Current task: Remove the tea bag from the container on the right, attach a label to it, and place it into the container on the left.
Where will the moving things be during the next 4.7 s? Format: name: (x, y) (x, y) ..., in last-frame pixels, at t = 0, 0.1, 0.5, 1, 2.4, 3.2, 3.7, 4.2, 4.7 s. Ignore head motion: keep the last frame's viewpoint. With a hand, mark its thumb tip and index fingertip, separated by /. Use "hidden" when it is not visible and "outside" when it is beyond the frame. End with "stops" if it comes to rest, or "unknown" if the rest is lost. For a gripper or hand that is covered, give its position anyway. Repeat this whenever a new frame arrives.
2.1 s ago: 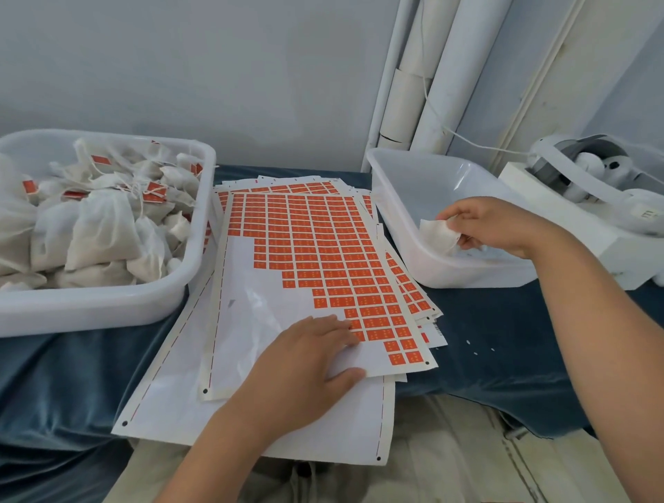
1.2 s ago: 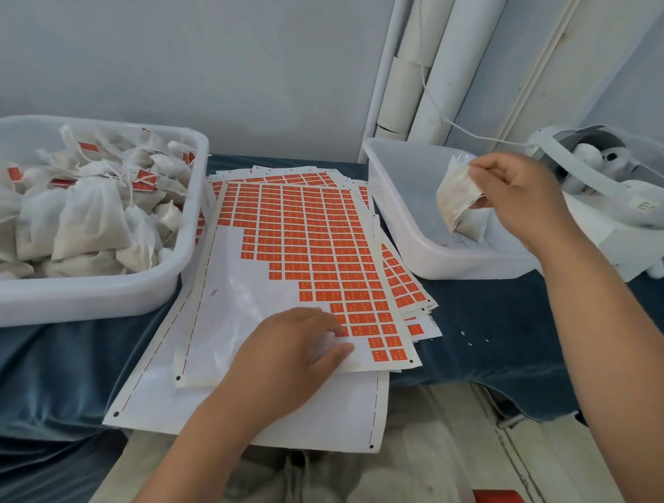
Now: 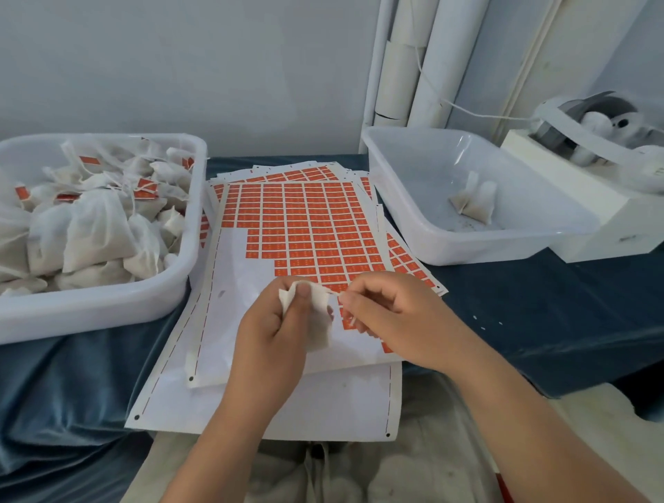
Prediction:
white tea bag with string: (313, 314) (313, 315) (324, 333) (398, 317) hidden hidden (428, 349) (444, 333) (399, 350)
sheet of orange labels: (290, 270) (290, 270) (290, 270) (290, 270) (290, 261) stops
small orange label with white back: hidden hidden hidden hidden hidden hidden (361, 298) (395, 288) (368, 286)
left hand: (298, 281)/(320, 294) (307, 281)/(327, 299) (324, 288)/(332, 325) (368, 314)/(370, 337) (342, 307)/(351, 299) (333, 309)/(349, 306) (326, 305)/(342, 301) (323, 302)/(328, 290) (354, 291)/(373, 296)
right hand: (340, 295)/(345, 319) (349, 296)/(365, 322) (375, 249)/(365, 264) (444, 210)/(442, 233) (353, 303)/(368, 333) (350, 302)/(367, 331) (360, 287)/(368, 319) (408, 281)/(403, 295) (387, 274)/(371, 291)

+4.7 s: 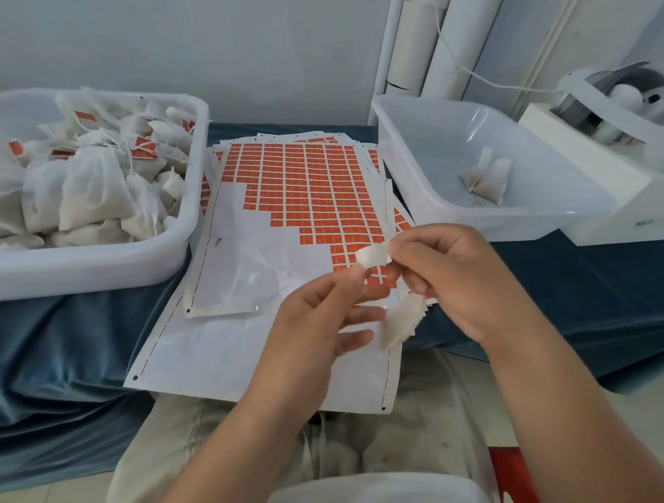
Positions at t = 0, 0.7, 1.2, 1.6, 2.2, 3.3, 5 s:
white tea bag with string: (402, 320) (350, 342) (328, 359) (319, 366) (302, 353) (304, 356) hidden
small orange label with white back: (373, 255) (329, 262) (359, 288) (363, 289) (355, 286) (344, 281) hidden
left hand: (359, 257)/(378, 266) (339, 258)/(334, 274) (347, 285)/(347, 298) (359, 282)/(355, 300) (317, 265)/(344, 290) (336, 262)/(342, 274) (57, 64)/(51, 73)
right hand: (394, 244)/(376, 261) (394, 264)/(391, 298) (378, 255)/(383, 291) (375, 250)/(370, 278) (364, 241)/(356, 264) (340, 242)/(335, 258) (348, 271)/(346, 294)

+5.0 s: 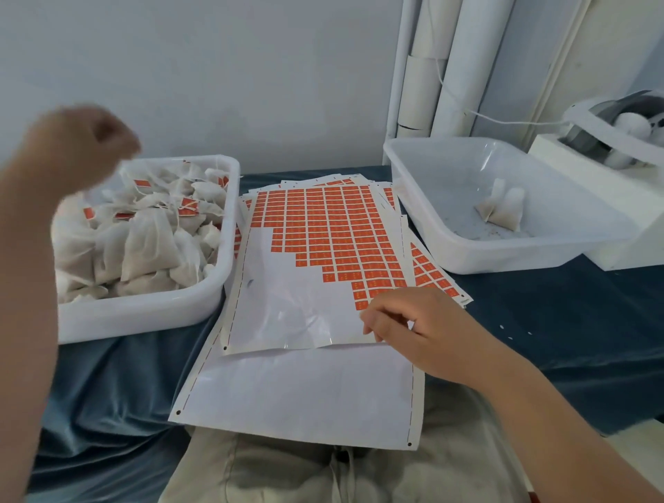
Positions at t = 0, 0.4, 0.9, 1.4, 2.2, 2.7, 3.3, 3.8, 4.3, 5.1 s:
white tea bag with string: hidden hidden hidden hidden (470, 227) (453, 163) (339, 308) (327, 312) (331, 325) (348, 344)
left hand: (123, 147)/(118, 154) (158, 173)/(141, 155) (313, 233)/(320, 236) (330, 288)/(340, 292) (332, 298)/(340, 303) (367, 304)/(372, 295) (347, 300)/(347, 305) (342, 294)/(329, 312) (344, 300)/(356, 314) (354, 299)/(366, 319)
right hand: (366, 309)/(366, 330) (450, 198)/(441, 197) (461, 247)/(456, 255) (464, 244)/(464, 245) (468, 232)/(450, 237) (447, 177)/(431, 173) (338, 303)/(312, 322) (351, 295)/(347, 294) (364, 302)/(388, 322) (401, 272)/(420, 298)

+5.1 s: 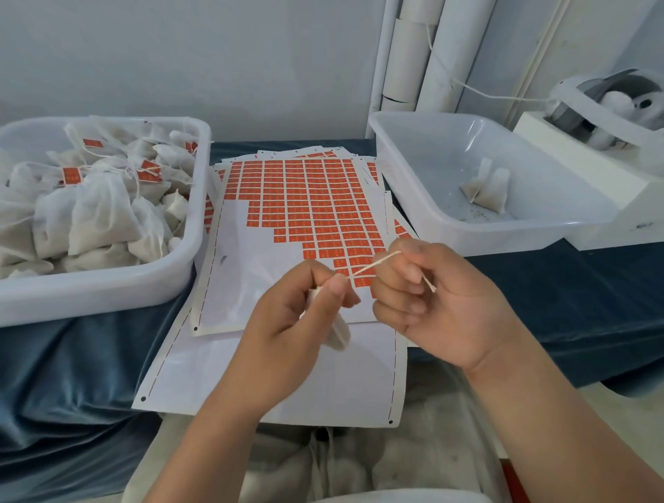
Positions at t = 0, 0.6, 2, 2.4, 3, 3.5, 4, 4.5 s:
white tea bag with string: (332, 324) (452, 317) hidden (446, 340) (412, 336) (384, 348) (384, 352) (344, 321)
small orange label with white back: hidden hidden hidden (379, 277) (386, 251) (354, 256) (307, 261) (330, 281)
left hand: (338, 275)/(351, 297) (358, 306)/(380, 320) (351, 295)/(351, 275) (346, 292)/(340, 273) (381, 288)/(400, 290) (341, 272)/(355, 268) (291, 266)/(300, 277) (326, 275)/(325, 288)
right hand: (391, 246)/(411, 274) (418, 226)/(410, 254) (366, 288)/(373, 300) (383, 268)/(382, 294) (403, 232)/(404, 265) (378, 241)/(351, 256) (356, 256)/(365, 230) (360, 261)/(342, 240)

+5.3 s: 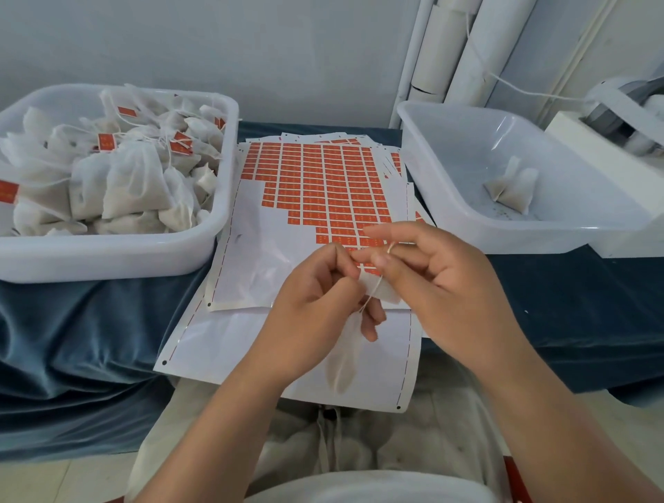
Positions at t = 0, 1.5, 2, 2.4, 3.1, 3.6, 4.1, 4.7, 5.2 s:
white tea bag with string: (344, 361) (330, 359) (334, 356) (330, 354) (296, 339) hidden hidden (70, 98) (70, 98)
small orange label with white back: (378, 287) (383, 291) (384, 297) (381, 301) (359, 279) outside hidden hidden hidden
left hand: (356, 283)/(362, 290) (386, 277)/(370, 307) (381, 282)/(390, 280) (381, 285)/(386, 286) (350, 271)/(357, 272) outside (144, 77)/(160, 90) (367, 260)/(367, 279) (351, 246)/(359, 259)
right hand: (377, 253)/(365, 227) (395, 238)/(366, 221) (387, 244)/(360, 232) (379, 251)/(354, 236) (362, 276)/(333, 251) (383, 253)/(347, 265) (397, 247)/(374, 266) (502, 163)/(498, 164) (510, 145)/(509, 160)

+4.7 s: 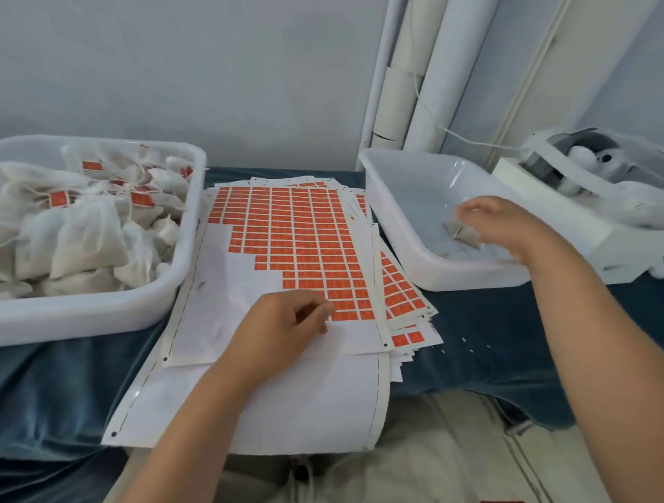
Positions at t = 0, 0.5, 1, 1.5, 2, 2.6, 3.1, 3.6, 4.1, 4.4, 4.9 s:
white tea bag with string: (470, 234) (467, 226) (417, 200) (287, 293) (290, 320) (280, 371) (333, 362) hidden hidden hidden hidden
sheet of orange labels: (278, 270) (278, 270) (278, 270) (278, 270) (278, 270) (278, 270) (278, 270) (278, 270) (277, 286) (280, 285) (288, 286)
left hand: (332, 306)/(332, 326) (315, 293)/(323, 306) (311, 285)/(321, 299) (322, 300)/(329, 282) (296, 292)/(321, 296) (317, 315)/(315, 357) (337, 330)/(349, 341) (300, 351)/(307, 344) (315, 335)/(299, 329) (314, 331)/(309, 325) (315, 343)/(313, 330)
right hand: (453, 208)/(451, 208) (461, 189)/(462, 201) (456, 174)/(435, 186) (316, 289)/(283, 282) (330, 298)/(325, 311) (368, 281)/(386, 308) (400, 239)/(411, 252) (327, 304)/(331, 317) (314, 336)/(323, 327) (315, 332)/(319, 329) (332, 330)/(332, 343)

